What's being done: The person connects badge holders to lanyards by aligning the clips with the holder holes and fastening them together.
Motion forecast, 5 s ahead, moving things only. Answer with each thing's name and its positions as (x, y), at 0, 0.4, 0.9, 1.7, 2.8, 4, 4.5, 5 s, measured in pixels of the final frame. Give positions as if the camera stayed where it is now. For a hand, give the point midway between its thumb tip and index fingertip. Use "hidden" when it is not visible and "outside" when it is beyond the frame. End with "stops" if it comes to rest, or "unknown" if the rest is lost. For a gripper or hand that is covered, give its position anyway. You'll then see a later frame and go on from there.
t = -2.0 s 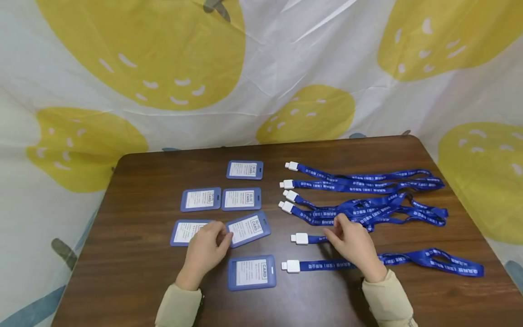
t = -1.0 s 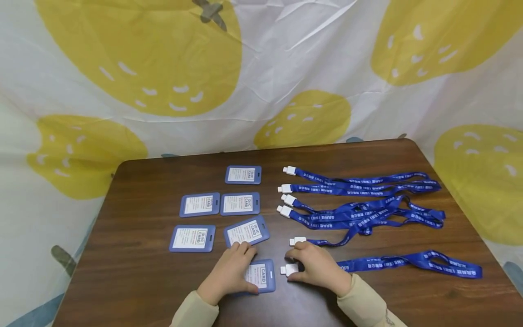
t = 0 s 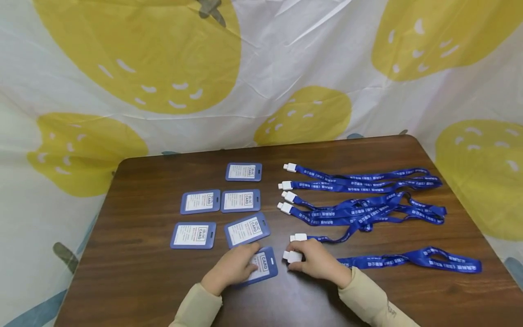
blue badge holder: (253, 266) (253, 260) (255, 244) (258, 236) (260, 236) (260, 237) (256, 243) (251, 256)
blue lanyard with white clip: (382, 262) (380, 264) (376, 260) (372, 256) (369, 254) stops
left hand: (256, 250) (258, 241) (257, 225) (258, 218) (261, 219) (258, 217) (254, 222) (251, 235)
right hand: (282, 253) (283, 245) (282, 233) (278, 225) (279, 228) (279, 230) (283, 238) (305, 243)

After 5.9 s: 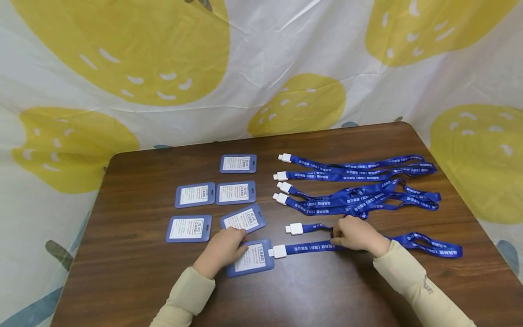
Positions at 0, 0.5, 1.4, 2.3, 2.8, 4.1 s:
blue badge holder: (244, 220) (244, 220) (243, 220) (243, 221) (245, 220) (253, 212)
left hand: (243, 239) (242, 234) (242, 213) (243, 214) (247, 211) (249, 202)
right hand: (325, 237) (303, 224) (286, 225) (283, 226) (281, 219) (279, 202)

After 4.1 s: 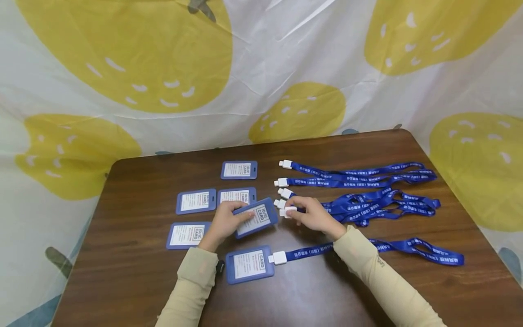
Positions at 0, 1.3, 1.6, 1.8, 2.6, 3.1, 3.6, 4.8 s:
blue badge holder: (255, 218) (259, 220) (260, 220) (260, 220) (259, 222) (256, 224) (249, 229) (247, 236)
left hand: (250, 208) (256, 211) (256, 210) (257, 211) (257, 212) (253, 213) (247, 220) (241, 201)
right hand: (280, 208) (279, 209) (279, 210) (278, 210) (277, 213) (278, 217) (287, 222) (280, 205)

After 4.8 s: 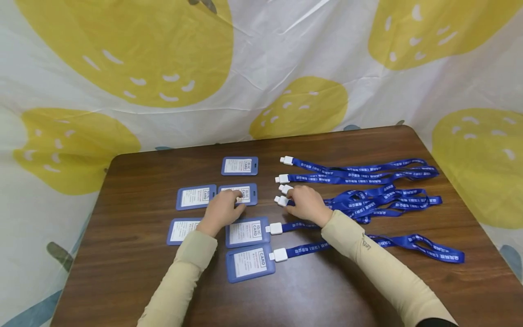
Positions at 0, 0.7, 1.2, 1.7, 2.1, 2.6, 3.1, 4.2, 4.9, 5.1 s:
blue badge holder: (237, 194) (238, 195) (238, 196) (240, 196) (242, 196) (245, 197) (249, 197) (250, 195) (250, 195) (245, 197)
left hand: (241, 198) (244, 190) (242, 193) (245, 190) (245, 184) (248, 183) (251, 183) (253, 182) (253, 182) (249, 184)
right hand: (281, 202) (276, 202) (275, 198) (272, 196) (271, 192) (271, 190) (269, 189) (269, 188) (268, 190) (269, 195)

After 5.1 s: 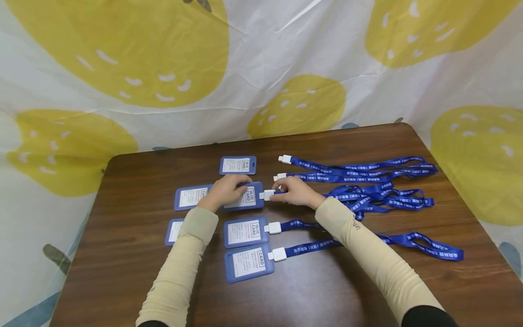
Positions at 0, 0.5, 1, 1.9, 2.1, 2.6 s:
left hand: (247, 183) (246, 188) (244, 191) (237, 179) (234, 171) (233, 161)
right hand: (267, 194) (282, 201) (289, 202) (285, 178) (283, 171) (284, 157)

